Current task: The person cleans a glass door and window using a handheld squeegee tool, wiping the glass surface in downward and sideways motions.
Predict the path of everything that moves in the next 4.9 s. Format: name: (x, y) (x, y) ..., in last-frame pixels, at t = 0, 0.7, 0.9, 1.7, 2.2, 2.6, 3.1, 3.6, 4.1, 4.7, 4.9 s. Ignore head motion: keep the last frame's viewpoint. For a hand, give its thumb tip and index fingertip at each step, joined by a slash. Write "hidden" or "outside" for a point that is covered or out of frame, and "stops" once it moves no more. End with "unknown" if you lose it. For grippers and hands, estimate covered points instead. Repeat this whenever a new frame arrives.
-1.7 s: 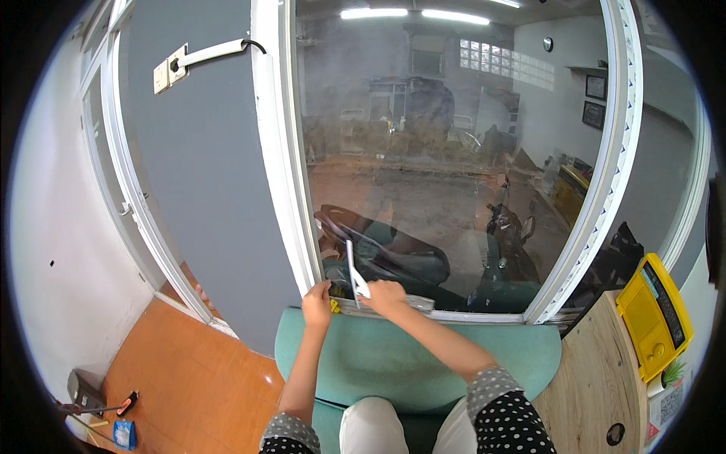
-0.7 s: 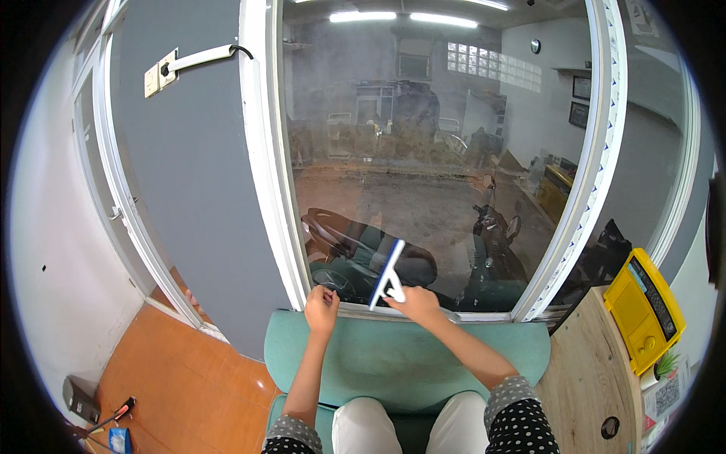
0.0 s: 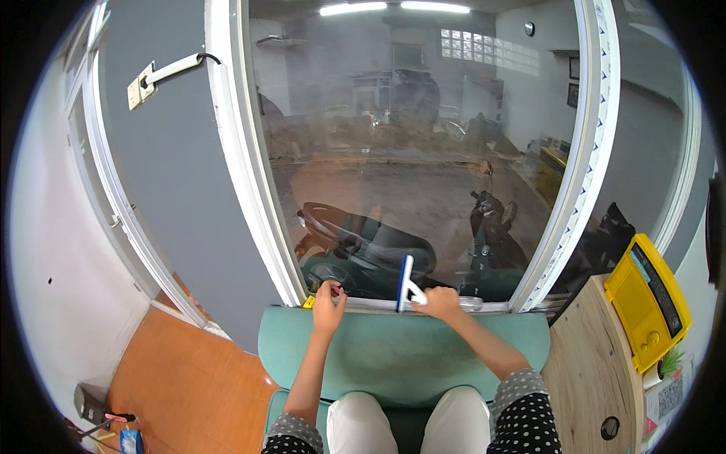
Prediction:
white squeegee with blue blade and clear spray-bottle handle: (421, 297) (373, 277) (379, 275) (405, 291) (454, 296) (509, 299) (520, 304) (480, 301) (432, 322) (437, 336) (436, 344)
left hand: (341, 291)/(335, 287) (356, 290)/(353, 285) (352, 293)/(350, 287) (378, 298)/(377, 291) (401, 297)/(401, 289) (441, 299)/(441, 293) (466, 300)/(466, 294) (436, 309)/(436, 303) (393, 322)/(392, 316) (401, 323)/(402, 319) (404, 326)/(404, 322)
right hand: (411, 308)/(428, 301) (365, 289)/(383, 283) (370, 287)/(388, 281) (399, 301)/(414, 294) (448, 306)/(463, 299) (502, 307)/(517, 305) (513, 312)/(525, 314) (471, 310)/(489, 310) (419, 322)/(424, 333) (432, 330)/(429, 345) (431, 336)/(429, 352)

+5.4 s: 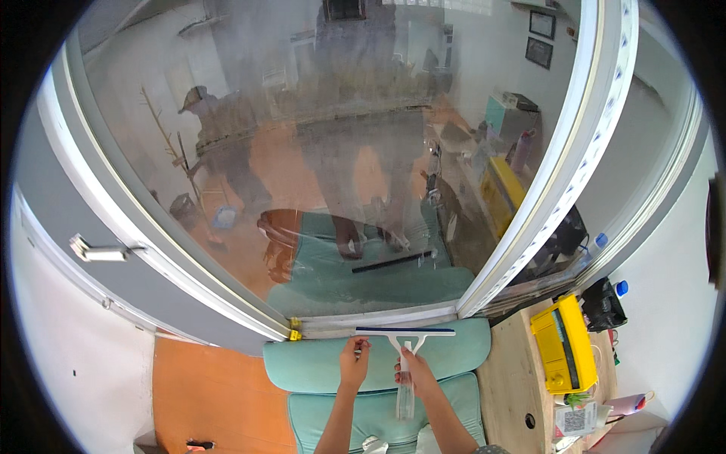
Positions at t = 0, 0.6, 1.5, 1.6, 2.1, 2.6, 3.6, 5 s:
white squeegee with blue blade and clear spray-bottle handle: (406, 351) (536, 252) hidden hidden hidden hidden hidden hidden
left hand: (366, 342)/(367, 338) (433, 239)/(450, 237) unknown
right hand: (404, 346)/(399, 358) (560, 225)/(498, 271) unknown

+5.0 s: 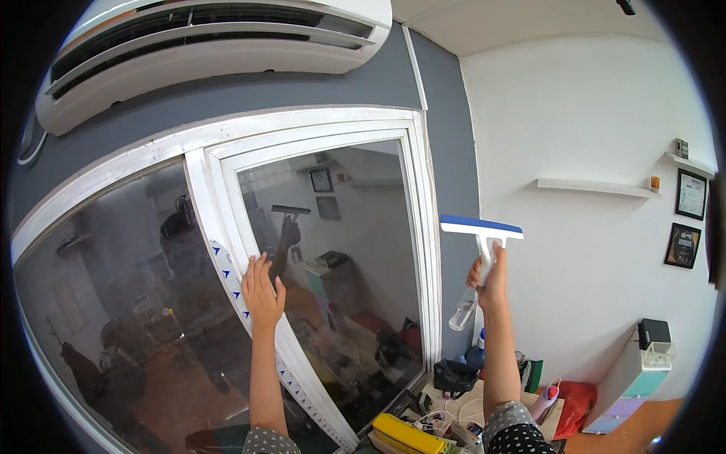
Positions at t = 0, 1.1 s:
white squeegee with blue blade and clear spray-bottle handle: (487, 261) (466, 340)
left hand: (276, 280)/(269, 263) (329, 372)/(326, 363)
right hand: (497, 244)/(482, 269) (477, 329)/(461, 343)

